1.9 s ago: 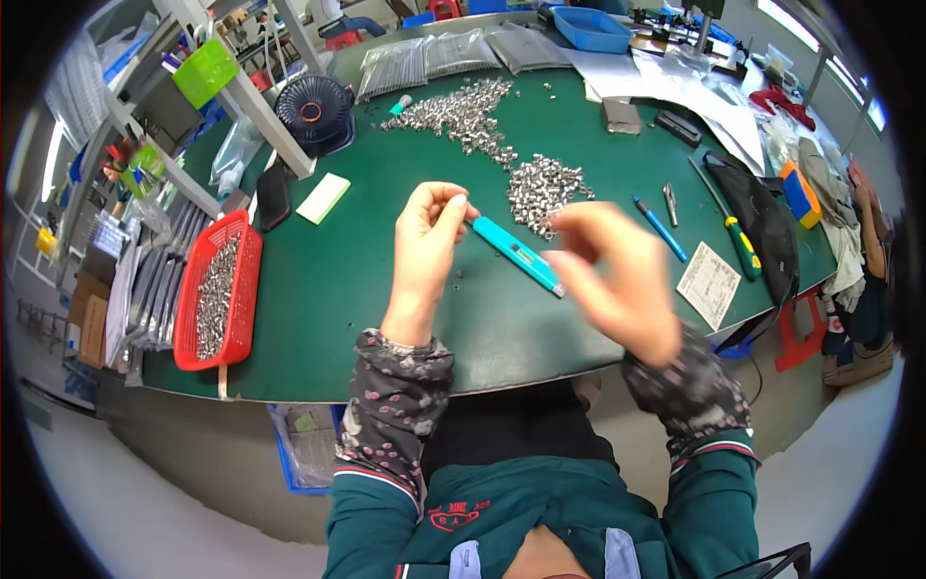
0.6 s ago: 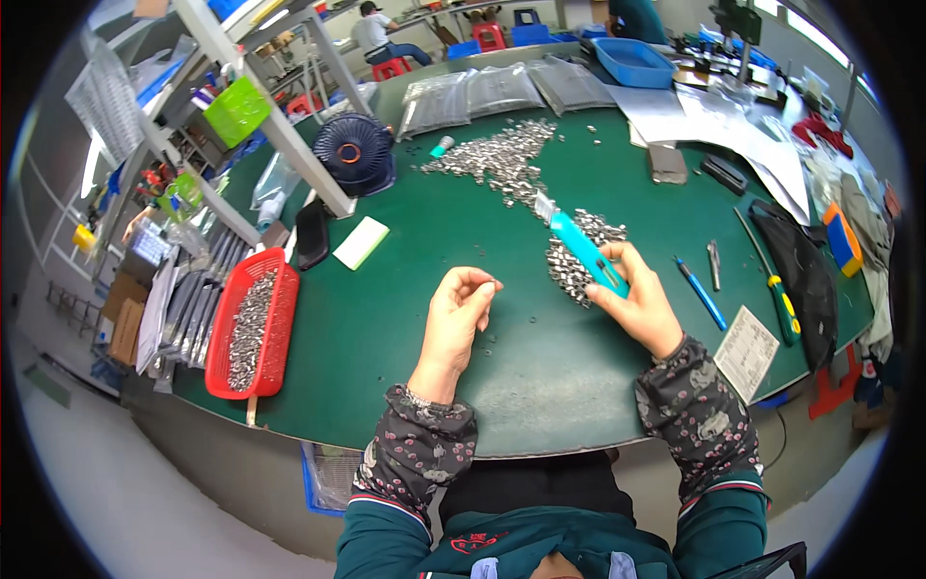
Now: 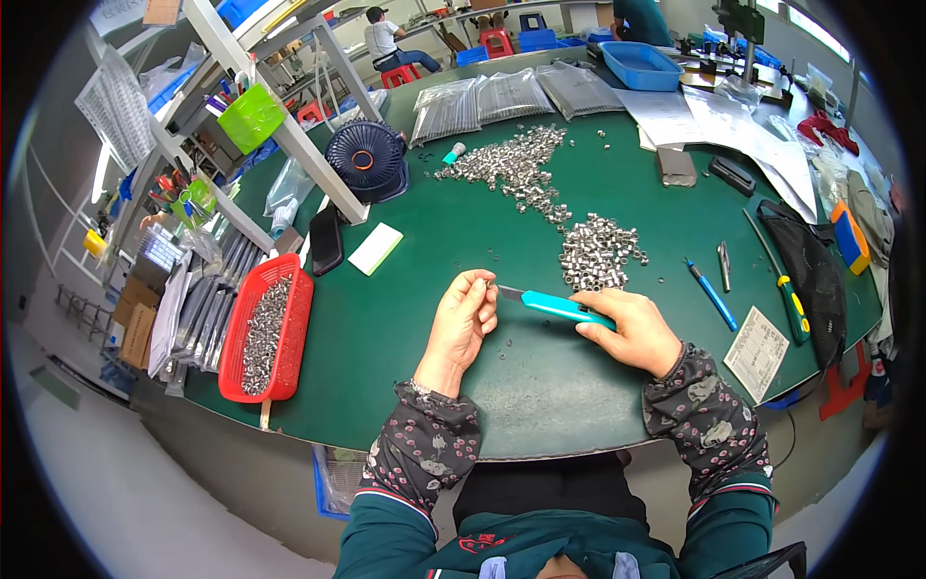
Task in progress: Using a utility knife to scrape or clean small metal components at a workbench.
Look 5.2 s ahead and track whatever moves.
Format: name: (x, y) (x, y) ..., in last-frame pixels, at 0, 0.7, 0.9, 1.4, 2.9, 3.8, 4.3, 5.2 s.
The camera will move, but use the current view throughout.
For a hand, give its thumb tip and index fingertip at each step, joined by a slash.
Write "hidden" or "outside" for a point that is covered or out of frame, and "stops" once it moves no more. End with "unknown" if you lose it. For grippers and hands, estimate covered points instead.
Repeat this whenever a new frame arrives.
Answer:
right hand: (582, 330)/(577, 304) (590, 319)/(588, 289) (588, 325)/(585, 298) (584, 331)/(578, 304) (587, 330)/(579, 296) (591, 320)/(587, 288) (587, 323)/(580, 301) (593, 321)/(586, 287)

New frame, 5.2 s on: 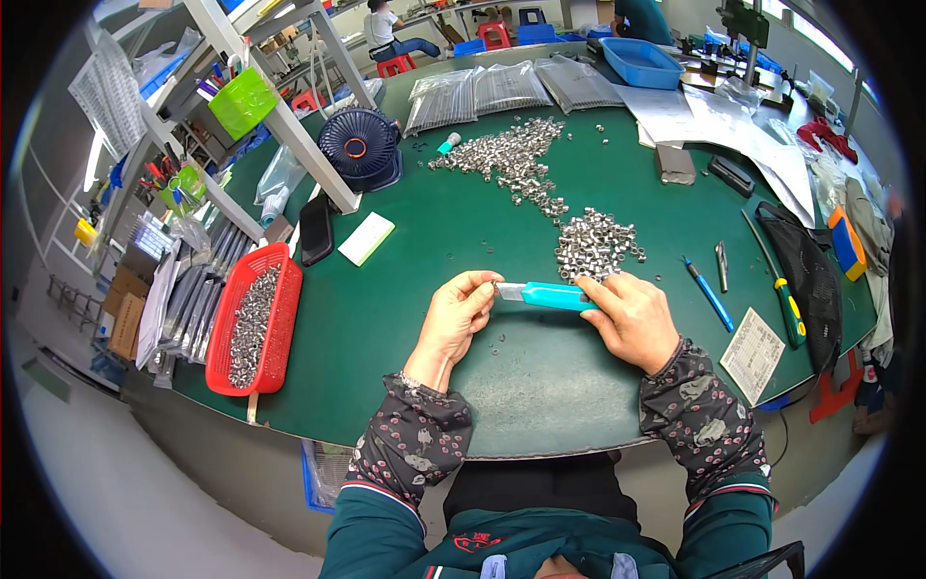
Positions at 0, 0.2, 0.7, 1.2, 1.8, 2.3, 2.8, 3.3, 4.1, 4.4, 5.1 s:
teal utility knife: (557, 295) (557, 293) (569, 279) (563, 290) (556, 300) (554, 299) (559, 294) (554, 302) (585, 250) (583, 254) (558, 293)
small metal component: (495, 285) (494, 283) (487, 277) (480, 274) (488, 278) (492, 285) (487, 277) (491, 281) hidden hidden hidden
left hand: (490, 285)/(497, 279) (490, 284)/(499, 280) (479, 275)/(487, 269) (473, 272)/(482, 271) (485, 278)/(487, 271) (491, 284)/(496, 278) (483, 277)/(487, 270) (485, 280)/(491, 271) (549, 290)/(544, 280) (555, 281)/(552, 275) (474, 273)/(484, 269)
right hand: (589, 316)/(582, 282) (591, 315)/(584, 279) (601, 301)/(594, 271) (587, 314)/(585, 283) (582, 320)/(578, 297) (584, 321)/(580, 290) (586, 317)/(582, 285) (581, 323)/(577, 297) (608, 282)/(614, 247) (607, 284)/(612, 249) (585, 312)/(579, 286)

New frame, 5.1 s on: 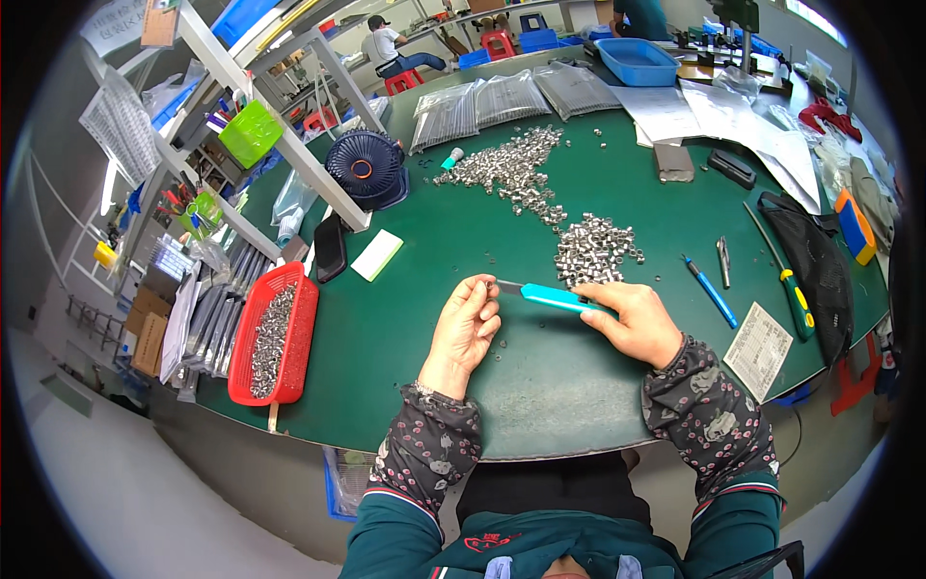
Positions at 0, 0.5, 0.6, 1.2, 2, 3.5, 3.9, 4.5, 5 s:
teal utility knife: (558, 298) (554, 300) (566, 280) (560, 298) (566, 278) (577, 252) (573, 272) (560, 301) (568, 284)
left hand: (478, 283)/(488, 279) (483, 284)/(494, 285) (481, 281)/(494, 282) (488, 287)/(491, 276) (480, 283)/(496, 282) (548, 280)/(540, 270) (503, 294)/(503, 284) (485, 286)/(496, 283) (485, 285)/(493, 276)
right hand: (585, 316)/(579, 290) (585, 319)/(579, 290) (591, 308)/(587, 277) (587, 318)/(582, 289) (594, 304)/(590, 272) (602, 282)/(601, 248) (596, 295)/(593, 266) (586, 321)/(579, 294) (594, 304)/(589, 275)

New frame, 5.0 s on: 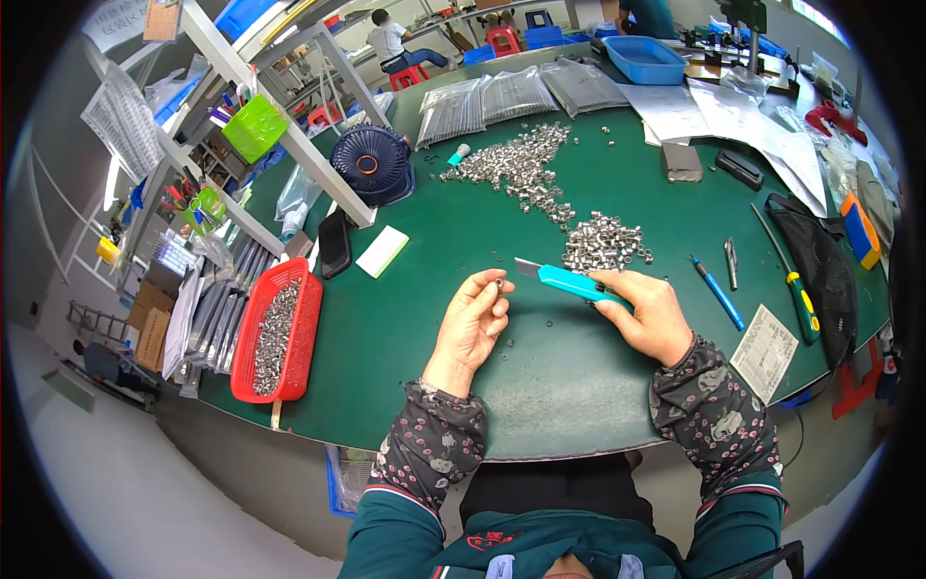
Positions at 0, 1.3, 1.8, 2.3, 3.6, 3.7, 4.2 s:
teal utility knife: (574, 284) (568, 298) (600, 243) (596, 237) (568, 300) (567, 302) (572, 291)
left hand: (491, 284)/(498, 274) (497, 286)/(497, 277) (497, 285)/(496, 285) (586, 308)/(585, 298) (492, 287)/(497, 279) stops
right hand: (601, 305)/(596, 276) (595, 316)/(589, 289) (617, 278)/(618, 246) (616, 273)/(618, 239) (595, 318)/(588, 292) (593, 321)/(586, 298) (598, 312)/(592, 286)

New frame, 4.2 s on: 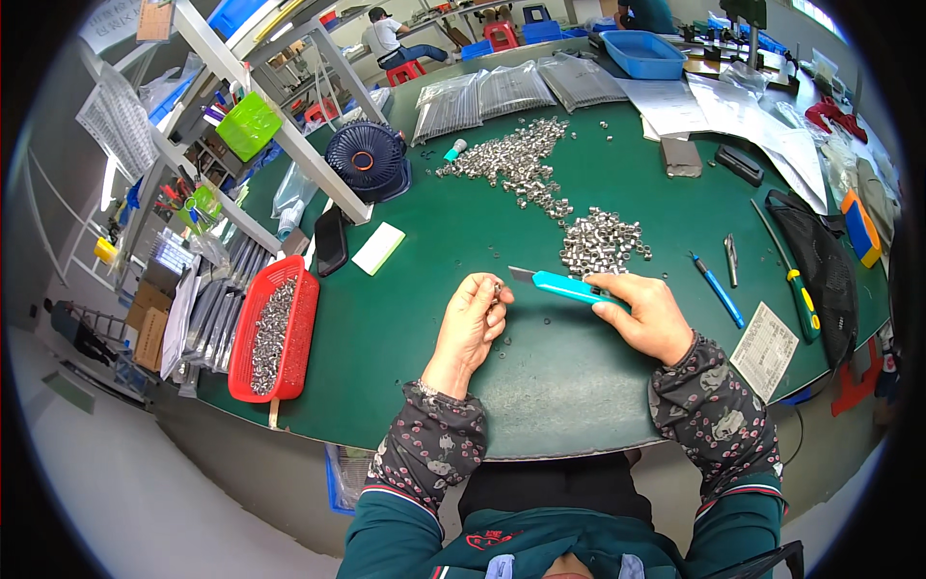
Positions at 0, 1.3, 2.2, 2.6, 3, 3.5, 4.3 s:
small metal component: (496, 287) (501, 285) (501, 288) (501, 289) (501, 293) (503, 299) (510, 309)
left hand: (486, 279)/(498, 281) (495, 286)/(501, 274) (492, 285)/(503, 283) (493, 283)/(503, 289) (492, 280)/(504, 294) (495, 285)/(504, 305) (506, 296)/(508, 317)
right hand: (596, 309)/(590, 283) (594, 316)/(588, 287) (590, 320)/(584, 295) (591, 320)/(587, 294) (593, 321)/(586, 292) (597, 320)/(589, 289) (617, 296)/(595, 279)

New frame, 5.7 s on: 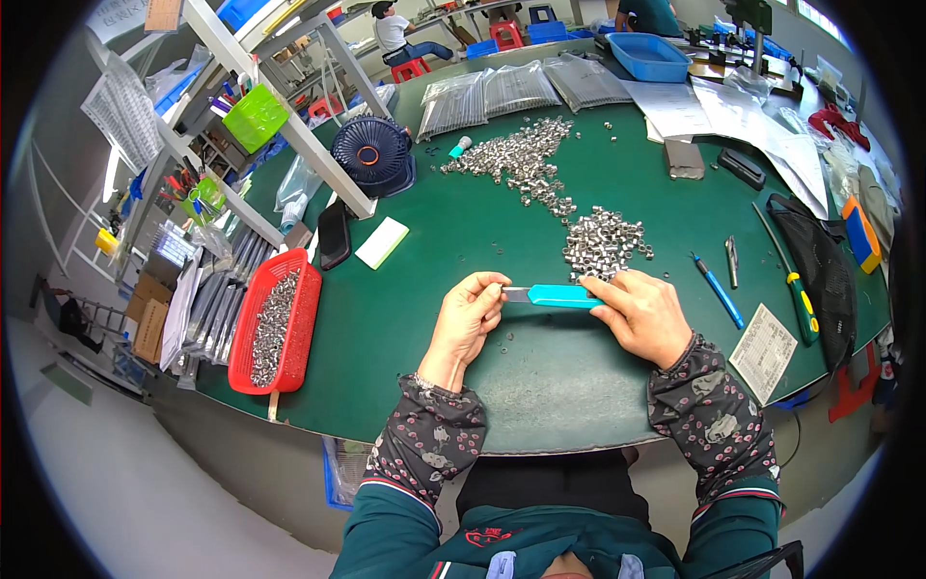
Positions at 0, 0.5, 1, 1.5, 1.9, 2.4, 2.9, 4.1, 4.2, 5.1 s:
small metal component: (502, 289) (503, 290) (481, 273) (484, 276) (490, 278) (499, 284) (492, 279) (502, 285) (502, 285) (498, 278)
left hand: (496, 285)/(505, 280) (496, 286)/(505, 282) (473, 272)/(483, 268) (476, 275)/(484, 266) (482, 277)/(490, 268) (486, 279)/(498, 281) (479, 274)/(492, 279) (499, 286)/(501, 277) (497, 285)/(499, 277) (490, 279)/(492, 268)
right hand: (597, 314)/(589, 282) (601, 312)/(589, 278) (605, 310)/(592, 280) (595, 316)/(595, 285) (588, 317)/(591, 300) (586, 323)/(588, 305) (590, 318)/(591, 292) stops

